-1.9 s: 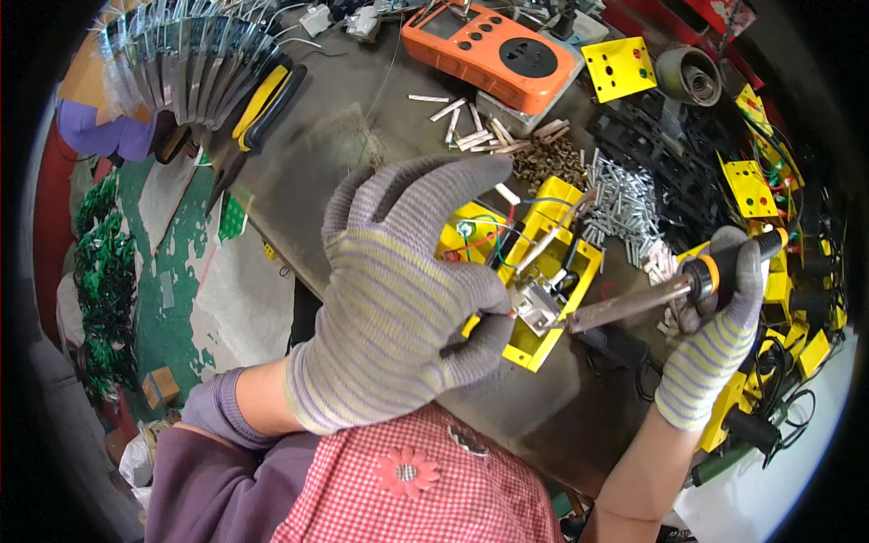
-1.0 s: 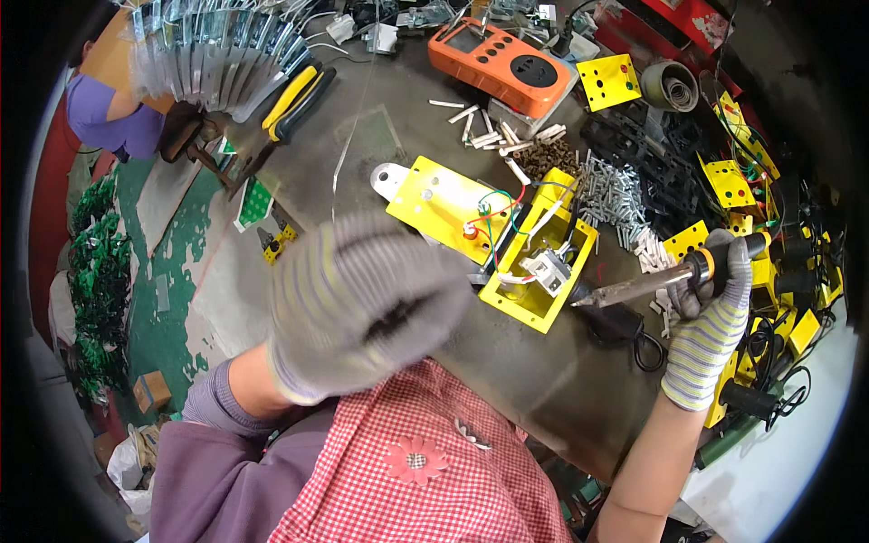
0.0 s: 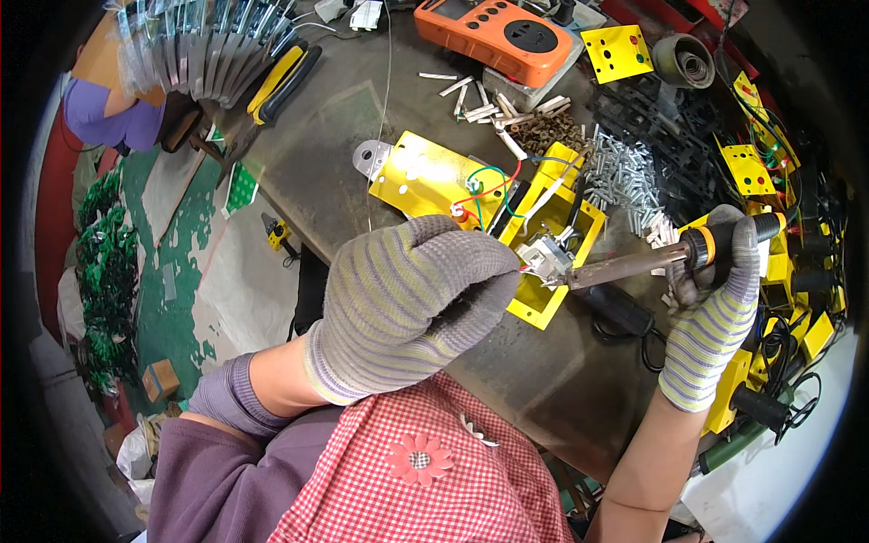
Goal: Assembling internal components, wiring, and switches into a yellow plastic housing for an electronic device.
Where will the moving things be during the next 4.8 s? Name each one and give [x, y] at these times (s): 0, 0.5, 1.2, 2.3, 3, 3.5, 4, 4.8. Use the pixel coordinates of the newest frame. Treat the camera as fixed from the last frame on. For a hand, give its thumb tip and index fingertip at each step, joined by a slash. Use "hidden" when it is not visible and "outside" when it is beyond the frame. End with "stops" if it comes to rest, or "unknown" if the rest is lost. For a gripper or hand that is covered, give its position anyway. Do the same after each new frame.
orange and black soldering iron: [683, 250] [681, 245] [680, 255] [677, 265] [685, 267] [697, 269] [699, 268] [732, 260]
thin solder wire: [384, 115] [330, 116] stops
yellow housing with metal plate and black handle: [551, 242] [551, 242] [551, 242] [551, 242] [558, 234] [569, 224] [571, 225] [558, 232]
metal and ceramic thermostat switch: [545, 259] [545, 259] [544, 268] [544, 276] [541, 286] hidden hidden [540, 285]
left hand: [500, 282]/[509, 262] [347, 155]/[354, 144] [520, 214]/[513, 201] [518, 260]/[540, 239] [492, 311]/[500, 300] [482, 310]/[498, 291] [496, 300]/[506, 283] [498, 316]/[504, 285]
right hand: [748, 220]/[715, 211] [747, 220]/[716, 212] [751, 226]/[716, 220] [745, 240]/[713, 229] [752, 251]/[721, 228] [760, 258]/[733, 234] [759, 261]/[737, 234] [784, 262]/[762, 238]

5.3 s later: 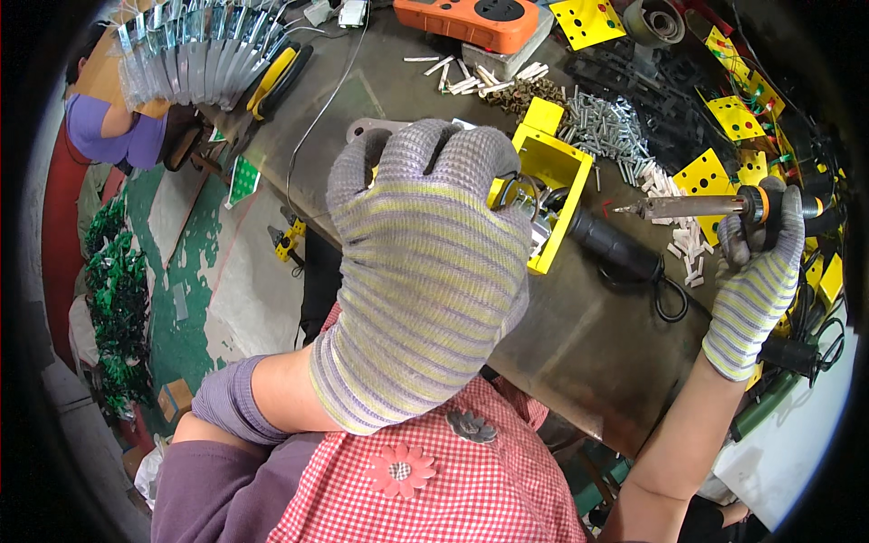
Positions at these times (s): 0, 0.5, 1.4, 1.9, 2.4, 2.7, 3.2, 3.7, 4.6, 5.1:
orange and black soldering iron: [736, 205] [734, 205] [731, 207] [729, 207] [731, 205] [748, 202] [679, 54] [668, 48] stops
metal and ceramic thermostat switch: [538, 233] [534, 235] [534, 237] [531, 238] [534, 237] [527, 232] [536, 232] [538, 231] [527, 201] [527, 207]
left hand: [498, 243]/[497, 221] [497, 277]/[488, 252] [495, 273]/[491, 252] [491, 271]/[487, 250] [494, 271]/[490, 251] [498, 273]/[494, 252] [507, 272]/[499, 247] [499, 268]/[503, 234] [459, 253]/[499, 238] [466, 269]/[512, 273]
right hand: [788, 195]/[763, 182] [788, 189]/[758, 183] [792, 199]/[764, 193] [785, 194]/[754, 187] [785, 193]/[756, 186] [799, 205]/[768, 189] [685, 92]/[690, 46] [546, 269]/[554, 204] [525, 234]/[557, 185] [523, 248]/[552, 189]

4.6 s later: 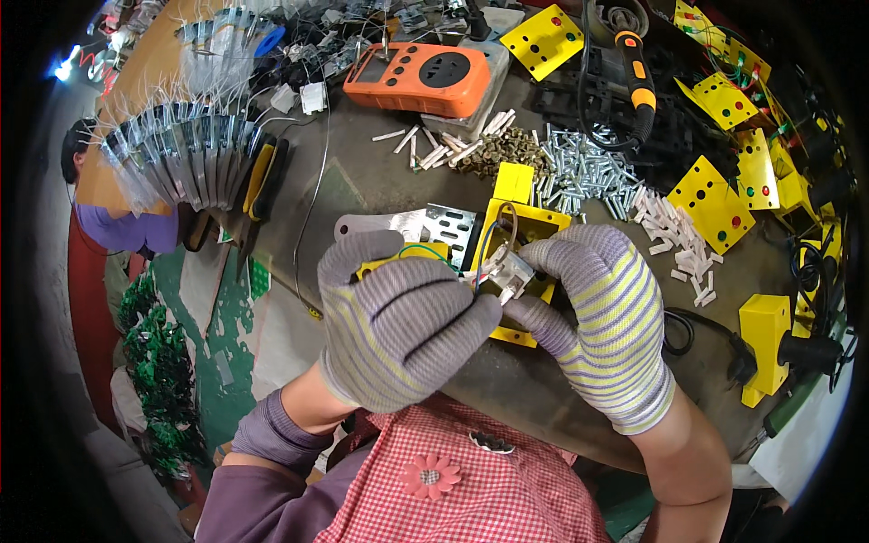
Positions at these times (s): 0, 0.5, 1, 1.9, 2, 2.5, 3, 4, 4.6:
metal and ceramic thermostat switch: [509, 273] [511, 277] [513, 272] [510, 261] [507, 265] [506, 264] [513, 246] [517, 269] [514, 272]
left hand: [455, 331]/[484, 318] [464, 344]/[502, 348] [476, 334]/[488, 318] [482, 316]/[500, 305] [478, 321]/[491, 305] [446, 343]/[474, 329] [473, 316]/[500, 297] [487, 312]/[476, 290] [475, 304]/[472, 276]

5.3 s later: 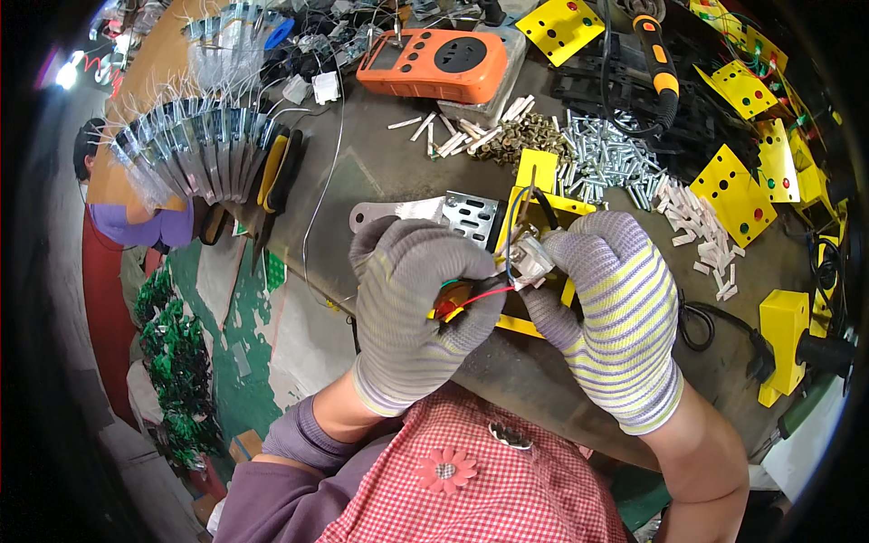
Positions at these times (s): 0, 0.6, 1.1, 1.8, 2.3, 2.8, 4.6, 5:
yellow cover plate with red and green lights: [448, 301] [448, 301] [448, 301] [448, 301] [410, 324] [523, 359] [584, 346] [532, 337]
metal and ceramic thermostat switch: [528, 259] [525, 260] [526, 260] [543, 260] [545, 278] hidden [532, 291] hidden
left hand: [501, 296]/[484, 265] [492, 295]/[497, 270] [489, 289]/[505, 283] [420, 338]/[416, 258] [351, 331]/[353, 325] [532, 286]/[527, 268] [526, 337]/[585, 191] [530, 346]/[592, 216]
right hand: [546, 289]/[550, 243] [548, 289]/[545, 246] [545, 292]/[545, 248] [549, 294]/[563, 257] [553, 305]/[565, 263] [502, 419]/[557, 307] [569, 371]/[625, 310] [537, 342]/[603, 266]

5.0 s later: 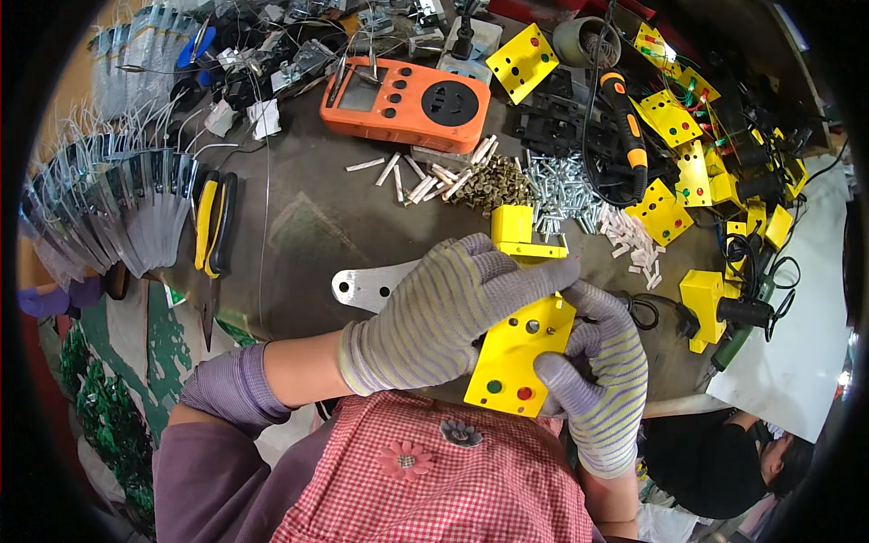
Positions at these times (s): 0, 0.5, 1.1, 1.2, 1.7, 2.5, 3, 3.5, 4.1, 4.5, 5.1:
green electric screwdriver: hidden hidden hidden hidden [808, 379] [745, 316] [715, 410] [702, 391] [710, 385] [710, 373] [709, 366]
left hand: [523, 362]/[572, 261] [497, 376]/[543, 326] [494, 377]/[535, 331] [498, 375]/[540, 329] [512, 377]/[554, 326] [516, 378]/[557, 322] [517, 375]/[560, 323] [520, 376]/[565, 324] [525, 375]/[570, 325] [526, 369]/[570, 325] [516, 371]/[563, 324]
right hand: [538, 361]/[572, 291] [537, 367]/[559, 310] [731, 341]/[754, 329] [733, 332]/[752, 327] unknown

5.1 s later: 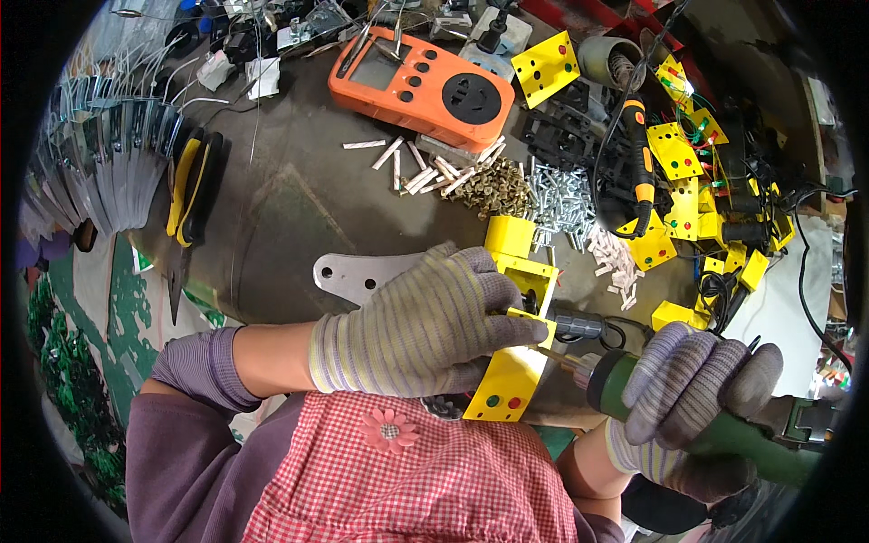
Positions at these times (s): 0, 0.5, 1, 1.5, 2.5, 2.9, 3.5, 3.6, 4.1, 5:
green electric screwdriver: [686, 407] [693, 397] [683, 276] [711, 338] [710, 369] [711, 379] [713, 388] [704, 387] [694, 388] [719, 419]
left hand: [490, 375]/[543, 336] [488, 374]/[539, 331] [487, 362]/[544, 325] [464, 251]/[474, 216] [487, 305]/[486, 271] [478, 314]/[495, 273] [480, 427]/[544, 283] [479, 430]/[548, 285] [482, 436]/[554, 288] [479, 421]/[526, 329]
right hand: [723, 496]/[744, 385] [747, 464]/[779, 266] [677, 312]/[664, 121] [783, 440]/[827, 266] [792, 455]/[818, 353] [773, 478]/[830, 343] [796, 430]/[803, 258] [785, 449]/[802, 267] [767, 472]/[756, 289] [726, 495]/[704, 312]

